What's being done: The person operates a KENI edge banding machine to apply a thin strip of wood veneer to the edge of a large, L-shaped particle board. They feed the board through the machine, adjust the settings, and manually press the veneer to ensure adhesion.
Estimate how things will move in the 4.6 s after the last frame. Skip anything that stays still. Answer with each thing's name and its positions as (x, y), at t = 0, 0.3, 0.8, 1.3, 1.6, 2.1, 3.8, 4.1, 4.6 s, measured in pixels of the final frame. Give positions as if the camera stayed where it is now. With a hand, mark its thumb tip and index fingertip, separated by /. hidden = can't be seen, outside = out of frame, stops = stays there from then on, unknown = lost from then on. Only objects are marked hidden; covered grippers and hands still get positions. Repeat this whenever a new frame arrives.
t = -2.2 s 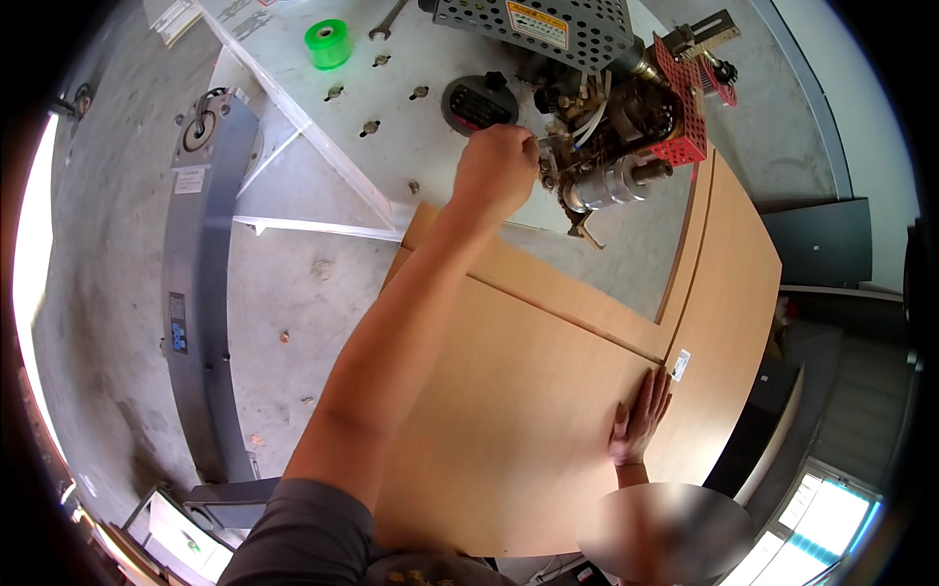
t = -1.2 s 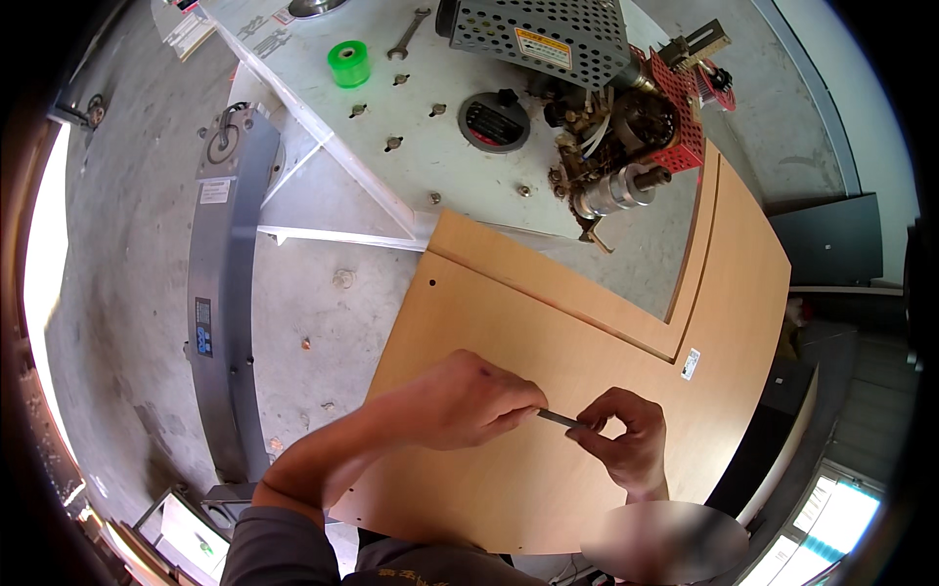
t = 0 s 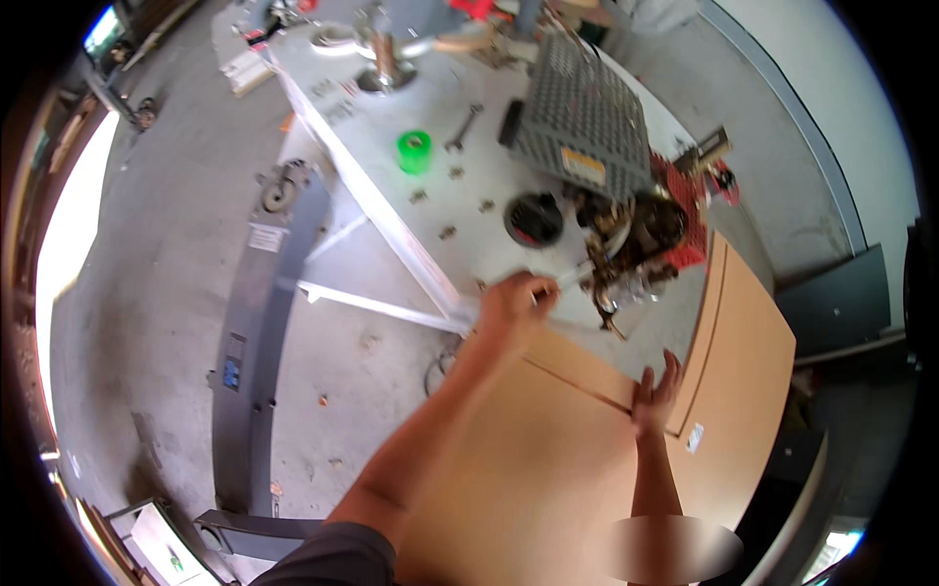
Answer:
thin metal scraper blade: (569, 280) (602, 427) (614, 440) (611, 442) (610, 440) (593, 395) (579, 241) (429, 114) (427, 120)
left hand: (555, 300)/(552, 295) (574, 426)/(568, 421) (383, 28)/outside outside (444, 39)/outside (556, 384)/(552, 383) (569, 249)/(560, 249) (418, 124)/(401, 122) (323, 11)/outside
right hand: (651, 373)/(668, 356) (601, 416)/(597, 415) (626, 432)/(619, 448) (625, 432)/(616, 451) (628, 434)/(615, 454) (617, 434)/(623, 417) (641, 443)/(667, 422) (636, 435)/(664, 417) unknown

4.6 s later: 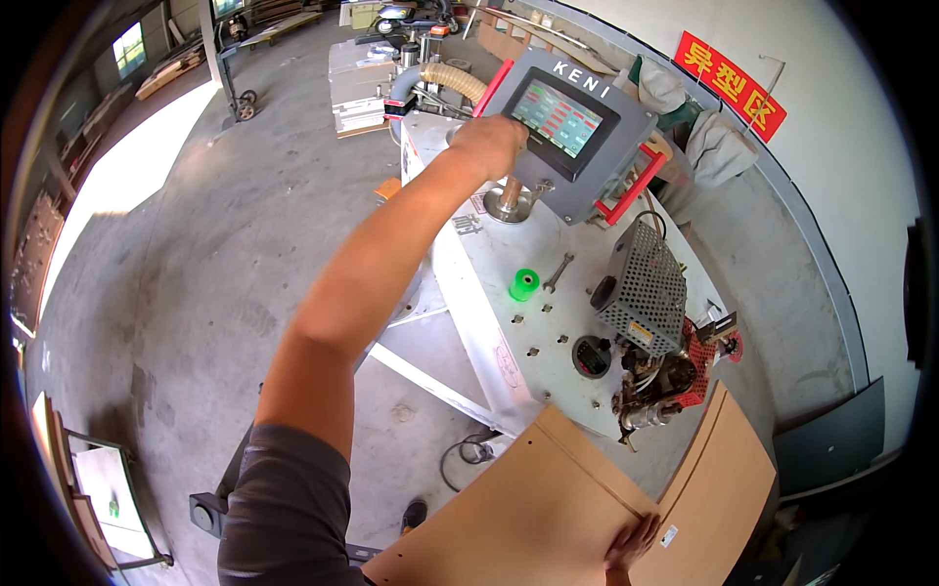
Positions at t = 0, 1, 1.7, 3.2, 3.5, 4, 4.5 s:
thin metal scraper blade: (555, 280) (554, 290) (612, 389) (634, 457) (616, 478) (613, 476) (612, 420)
left hand: (497, 157)/(513, 147) (564, 295)/(562, 290) (600, 388)/(604, 388) (619, 442)/(622, 439) (606, 466)/(611, 464) (603, 465)/(607, 462) (599, 417)/(595, 420)

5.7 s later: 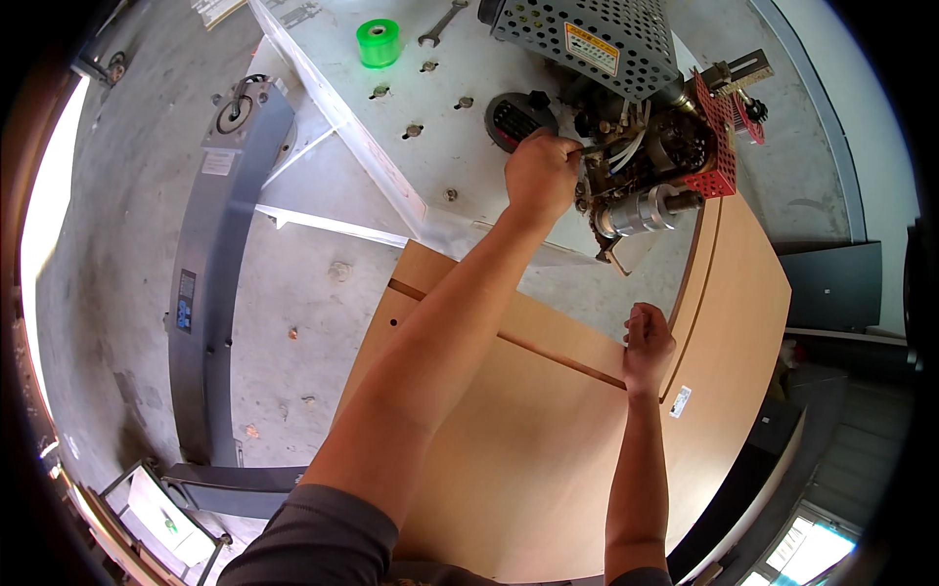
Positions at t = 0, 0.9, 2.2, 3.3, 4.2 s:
thin metal scraper blade: (590, 149) (588, 148) (585, 150) (571, 141) (566, 137)
left hand: (573, 156)/(579, 151) (565, 144)/(574, 139) (567, 151)/(572, 148) (550, 142)/(561, 136) (552, 138)/(554, 132)

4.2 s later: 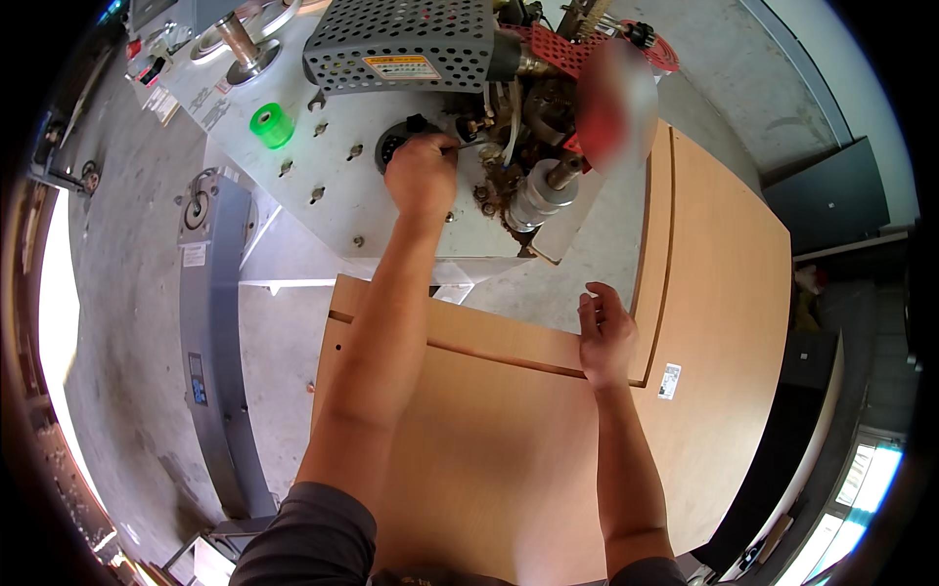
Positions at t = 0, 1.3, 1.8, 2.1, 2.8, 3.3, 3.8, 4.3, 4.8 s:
large L-shaped particle board: (543, 439) (543, 438) (541, 436) (540, 438) (532, 446) (532, 446) (532, 446) (535, 441) (530, 456)
thin metal scraper blade: (468, 145) (486, 155) (495, 155) (478, 156) (580, 310) (565, 299) (566, 307) (349, 190) (327, 174)
left hand: (453, 151)/(455, 145) (465, 165)/(469, 157) (481, 167)/(484, 161) (456, 164)/(462, 157) (544, 295)/(554, 294) (531, 291)/(537, 284) (534, 301)/(540, 294) (322, 200)/(326, 192) (354, 334)/(338, 292)
right hand: (586, 299)/(590, 290) (590, 299)/(593, 289) (592, 299)/(594, 291) (593, 299)/(595, 291) (576, 323)/(587, 310) (588, 323)/(594, 306) (600, 315)/(592, 315) (606, 307)/(603, 322) (615, 361)/(648, 327)

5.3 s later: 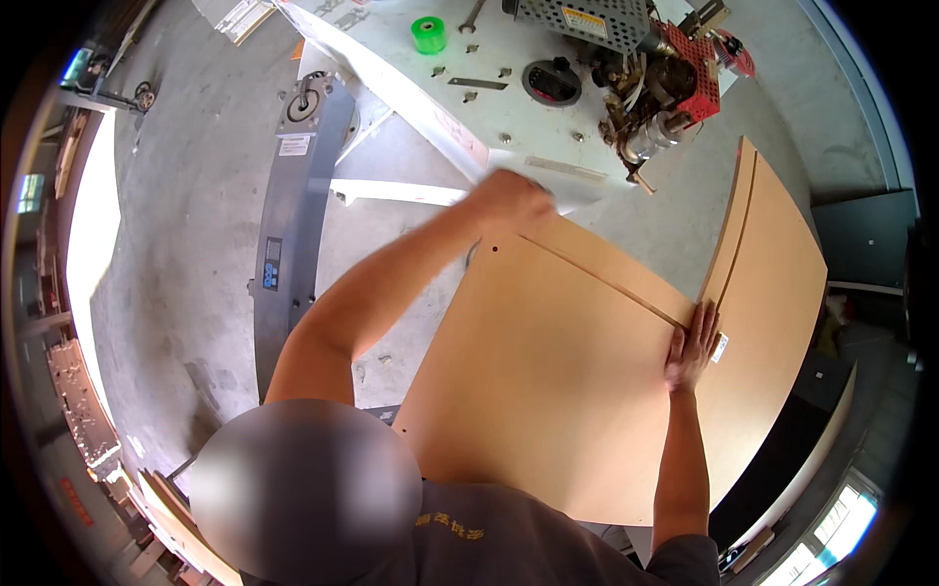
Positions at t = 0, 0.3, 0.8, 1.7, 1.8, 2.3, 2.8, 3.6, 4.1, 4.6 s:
thin metal scraper blade: (478, 84) (478, 84) (499, 80) (542, 214) (547, 211) (548, 200) (546, 203) (541, 208) (546, 205) (552, 185)
left hand: (542, 209)/(526, 209) (490, 228)/(496, 218) (489, 81)/(491, 73) (546, 230)/(556, 214) (549, 226)/(560, 214) (553, 219)/(562, 206) (551, 224)/(562, 208) (551, 226)/(562, 212) (554, 227)/(564, 215) (557, 201)/(566, 192)

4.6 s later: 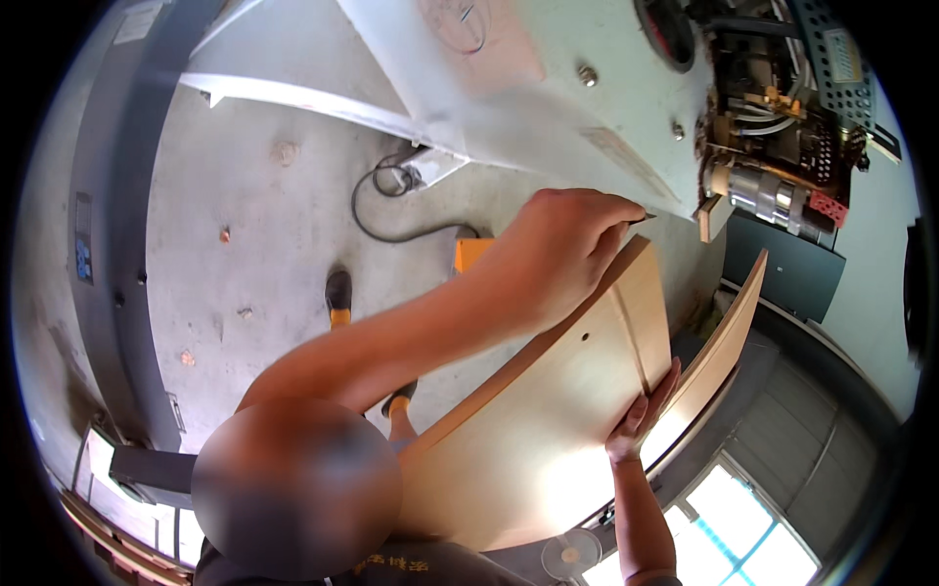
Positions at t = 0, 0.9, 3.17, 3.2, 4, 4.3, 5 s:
large L-shaped particle board: (572, 416) (554, 418) (643, 414) (642, 416) (659, 414) (659, 407) (646, 385)
thin metal scraper blade: (640, 218) outside stops
left hand: (609, 228)/(621, 212) (547, 383)/(560, 357) (634, 451)/(622, 454) (632, 449)/(624, 450) (594, 406)/(606, 384) (590, 377)/(596, 350) (601, 385)/(606, 361)
right hand: (647, 398)/(675, 363) (636, 353)/(673, 337) (683, 379)/(701, 372) (684, 379)/(701, 373) (673, 394)/(699, 379) (683, 387)/(705, 374) (700, 384)/(709, 376)

